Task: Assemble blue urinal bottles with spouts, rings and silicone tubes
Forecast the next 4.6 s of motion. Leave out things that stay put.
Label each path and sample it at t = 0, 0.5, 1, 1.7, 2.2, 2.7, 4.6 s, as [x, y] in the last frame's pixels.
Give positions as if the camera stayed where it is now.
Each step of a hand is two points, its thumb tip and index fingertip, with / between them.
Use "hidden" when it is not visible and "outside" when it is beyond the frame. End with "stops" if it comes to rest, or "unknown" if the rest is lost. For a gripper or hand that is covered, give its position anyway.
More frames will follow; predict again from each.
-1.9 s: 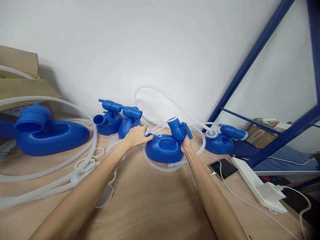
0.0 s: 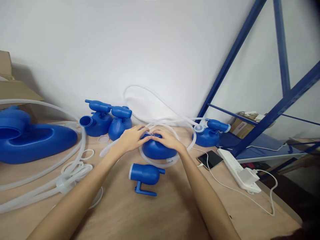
translucent tube with cap connector: [106, 149] [108, 149] [110, 148] [109, 148] [111, 149] hidden [116, 140]
right hand: [151, 137]/[149, 135] [149, 135]/[148, 136] [149, 134]/[148, 135] [150, 134]/[148, 135] [150, 133]/[150, 134] [156, 142]/[154, 132] [182, 126]/[174, 122]

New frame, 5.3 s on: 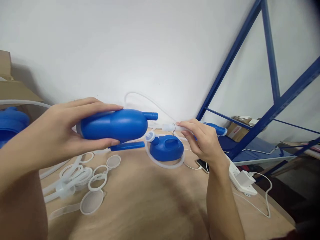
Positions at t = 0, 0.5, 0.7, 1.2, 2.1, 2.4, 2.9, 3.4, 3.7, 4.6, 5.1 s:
blue spout with handle: [115, 126] [133, 134] [140, 137] [152, 145] [145, 136] [146, 139] [143, 140] [145, 136] [147, 136] [143, 129] [153, 141]
translucent tube with cap connector: [173, 128] [180, 131] [180, 133] [190, 140] [188, 128] [190, 132] [186, 134] [182, 129] [183, 130] [180, 130] [120, 144]
left hand: [117, 140]/[121, 109] [135, 151]/[141, 120] [142, 153]/[152, 120] [151, 154]/[167, 131] [150, 151]/[153, 120] [148, 156]/[156, 122] [145, 157]/[156, 124] [147, 150]/[153, 118] [146, 148]/[153, 117] [145, 142]/[145, 106] [118, 161]/[118, 146]
right hand: [183, 131]/[174, 125] [188, 133]/[174, 130] [185, 126]/[181, 141] [193, 126]/[185, 146] [185, 135]/[180, 124] [178, 137]/[177, 129] [175, 137]/[173, 131] [169, 132]/[170, 125] [169, 133]/[170, 125] [164, 135]/[166, 121] [158, 155]/[153, 131]

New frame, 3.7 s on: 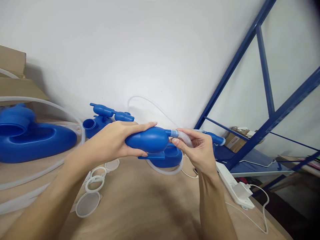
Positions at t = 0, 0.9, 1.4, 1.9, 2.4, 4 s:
blue spout with handle: [148, 140] [145, 134] [153, 146] [158, 147] [164, 142] [146, 149]
translucent tube with cap connector: [183, 137] [181, 137] [122, 147] [116, 143] [140, 140] [173, 137]
translucent lid with strap: [112, 164] [112, 164] [112, 164] [116, 163] [122, 137] [130, 145]
left hand: [148, 152]/[156, 123] [147, 146]/[149, 112] [120, 163]/[120, 148] [116, 168]/[119, 164] [126, 149]/[116, 136] [145, 154]/[143, 137]
right hand: [170, 139]/[172, 131] [166, 141]/[167, 127] [158, 159]/[155, 136] [164, 159]/[160, 137] [175, 156]/[164, 135] [155, 145]/[148, 156]

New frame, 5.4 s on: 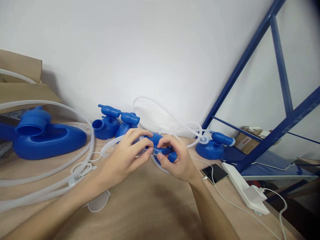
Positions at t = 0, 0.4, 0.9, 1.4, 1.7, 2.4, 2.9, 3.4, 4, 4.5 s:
blue urinal bottle: [169, 157] [169, 157] [169, 157] [174, 156] [180, 156] [197, 135] [189, 145] [172, 147] [175, 150] [175, 150]
blue spout with handle: [155, 142] [155, 143] [157, 140] [160, 143] [171, 142] [210, 115] [195, 126] [174, 129] [175, 133] [175, 133]
translucent tube with cap connector: [111, 144] [110, 144] [112, 142] [122, 142] [130, 140] [174, 91] [169, 87] [155, 99] [155, 103] [155, 103]
translucent lid with strap: [143, 144] [141, 145] [145, 145] [152, 155] [168, 152] [205, 115] [188, 125] [166, 128] [168, 134] [168, 134]
long translucent silicone tube: [162, 170] [162, 170] [162, 170] [162, 170] [162, 170] [162, 170] [162, 170] [162, 170] [162, 170] [172, 174]
left hand: [150, 148]/[152, 150] [149, 149]/[155, 149] [151, 153]/[157, 126] [155, 162]/[163, 146] [168, 156]/[177, 146] [164, 144]/[166, 134] [135, 150]/[135, 138] unknown
right hand: [158, 153]/[158, 149] [160, 156]/[160, 155] [167, 151]/[165, 148] [178, 149]/[175, 141] [179, 148]/[180, 145] [207, 128]/[207, 132] [194, 134]/[195, 139] [177, 137]/[179, 137] [182, 160]/[187, 158] [160, 176]/[153, 159]

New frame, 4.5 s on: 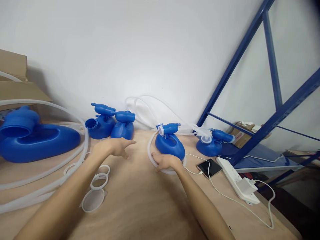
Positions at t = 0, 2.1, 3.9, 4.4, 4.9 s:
long translucent silicone tube: [166, 171] [161, 150] [29, 184] [39, 188] [129, 217]
left hand: [128, 159]/[135, 142] [159, 127]/[156, 125] [78, 111]/[77, 106] [85, 116]/[92, 104] [99, 110]/[101, 105]
right hand: [156, 173]/[150, 157] [168, 158]/[161, 151] unknown

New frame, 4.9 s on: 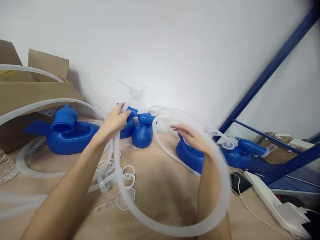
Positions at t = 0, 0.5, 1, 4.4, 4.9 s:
long translucent silicone tube: [167, 230] [218, 231] [229, 224] stops
blue urinal bottle with clipped-on spout: [142, 134] [142, 134] [144, 135] hidden [159, 160]
white plastic ring: [127, 181] [127, 181] [127, 181] hidden [138, 150]
white plastic ring: [128, 172] [128, 172] [128, 172] [128, 172] [146, 183]
left hand: [131, 112]/[131, 106] [160, 123]/[160, 126] [149, 137]/[145, 130] [133, 173]/[133, 175] [144, 188]/[143, 191]
right hand: [178, 129]/[171, 126] [166, 130]/[161, 124] [170, 131]/[175, 121] unknown

